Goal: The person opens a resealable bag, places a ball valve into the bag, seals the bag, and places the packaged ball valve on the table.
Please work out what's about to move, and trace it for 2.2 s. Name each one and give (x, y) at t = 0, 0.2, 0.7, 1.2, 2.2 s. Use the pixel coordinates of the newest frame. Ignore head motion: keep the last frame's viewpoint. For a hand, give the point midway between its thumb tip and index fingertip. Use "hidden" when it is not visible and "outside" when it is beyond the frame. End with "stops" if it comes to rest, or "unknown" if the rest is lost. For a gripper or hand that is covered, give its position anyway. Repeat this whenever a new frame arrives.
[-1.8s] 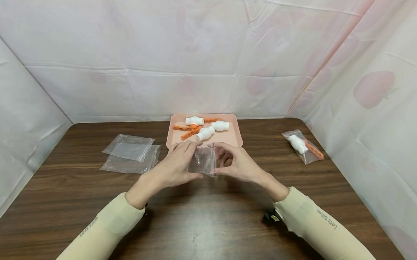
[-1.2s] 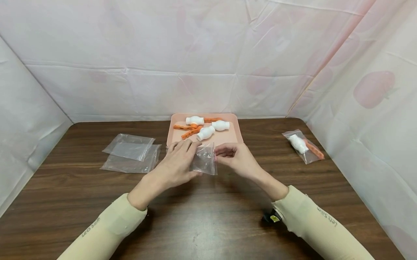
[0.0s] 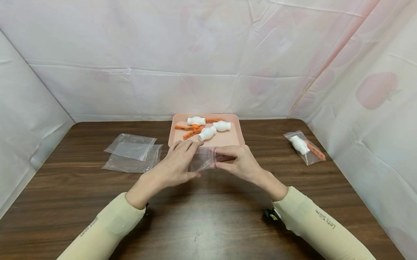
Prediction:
right hand: (211, 160) (211, 160) (210, 160) (214, 155) (213, 135)

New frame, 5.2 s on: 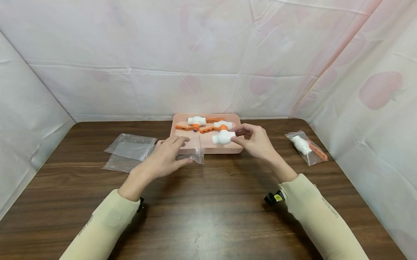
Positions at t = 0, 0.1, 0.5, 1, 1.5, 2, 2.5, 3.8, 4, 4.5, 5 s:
clear resealable plastic bag: (185, 152) (184, 151) (182, 150) (185, 150) (189, 153) (191, 153) (191, 153) (195, 154) stops
white ball valve with orange handle: (222, 136) (223, 136) (225, 140) (220, 145) (215, 147) (212, 149) (210, 150) (205, 153) stops
left hand: (188, 152) (188, 151) (185, 149) (189, 150) (194, 154) (196, 154) (198, 153) (202, 155) stops
right hand: (230, 136) (232, 137) (233, 139) (228, 144) (223, 146) (221, 148) (220, 150) (216, 154) (215, 154) (214, 155) (214, 157)

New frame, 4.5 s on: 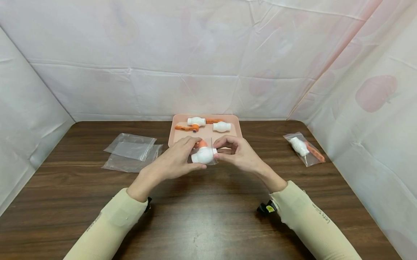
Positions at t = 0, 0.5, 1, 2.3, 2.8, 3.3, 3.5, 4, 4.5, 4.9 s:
clear resealable plastic bag: (195, 155) (196, 155) (197, 157) (197, 154) (197, 160) (201, 158) (203, 158) (207, 158) stops
white ball valve with orange handle: (203, 154) (203, 155) (202, 158) (200, 151) (203, 153) (207, 152) (208, 154) (212, 157) stops
left hand: (203, 156) (203, 157) (203, 159) (201, 152) (198, 145) (201, 144) (203, 145) (206, 147) (204, 140) (201, 139)
right hand: (213, 155) (213, 157) (212, 158) (210, 155) (215, 150) (215, 146) (217, 142) stops

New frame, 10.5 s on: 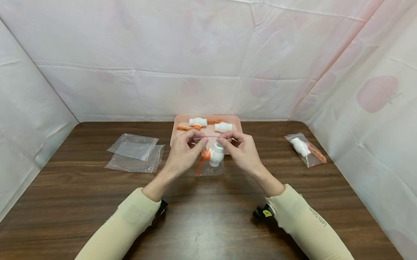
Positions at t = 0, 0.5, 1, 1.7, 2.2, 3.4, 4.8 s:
left hand: (206, 140) (207, 140) (208, 142) (212, 146) (211, 147) (206, 145) (205, 142)

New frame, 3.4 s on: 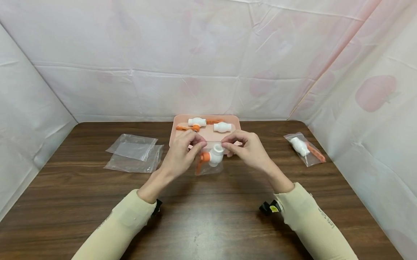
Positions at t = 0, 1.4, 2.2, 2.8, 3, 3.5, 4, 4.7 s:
clear resealable plastic bag: (210, 156) (213, 158) (213, 155) (215, 155) (216, 156) (225, 157) (242, 158) (265, 163)
white ball valve with orange handle: (214, 155) (211, 152) (212, 149) (215, 150) (216, 151) (224, 153) (241, 153) (264, 158)
left hand: (204, 145) (204, 142) (201, 140) (203, 143) (205, 144) (205, 145) (199, 152) (195, 157)
right hand: (221, 146) (221, 144) (209, 154) (211, 153) (213, 153) (223, 155) (239, 156) (264, 161)

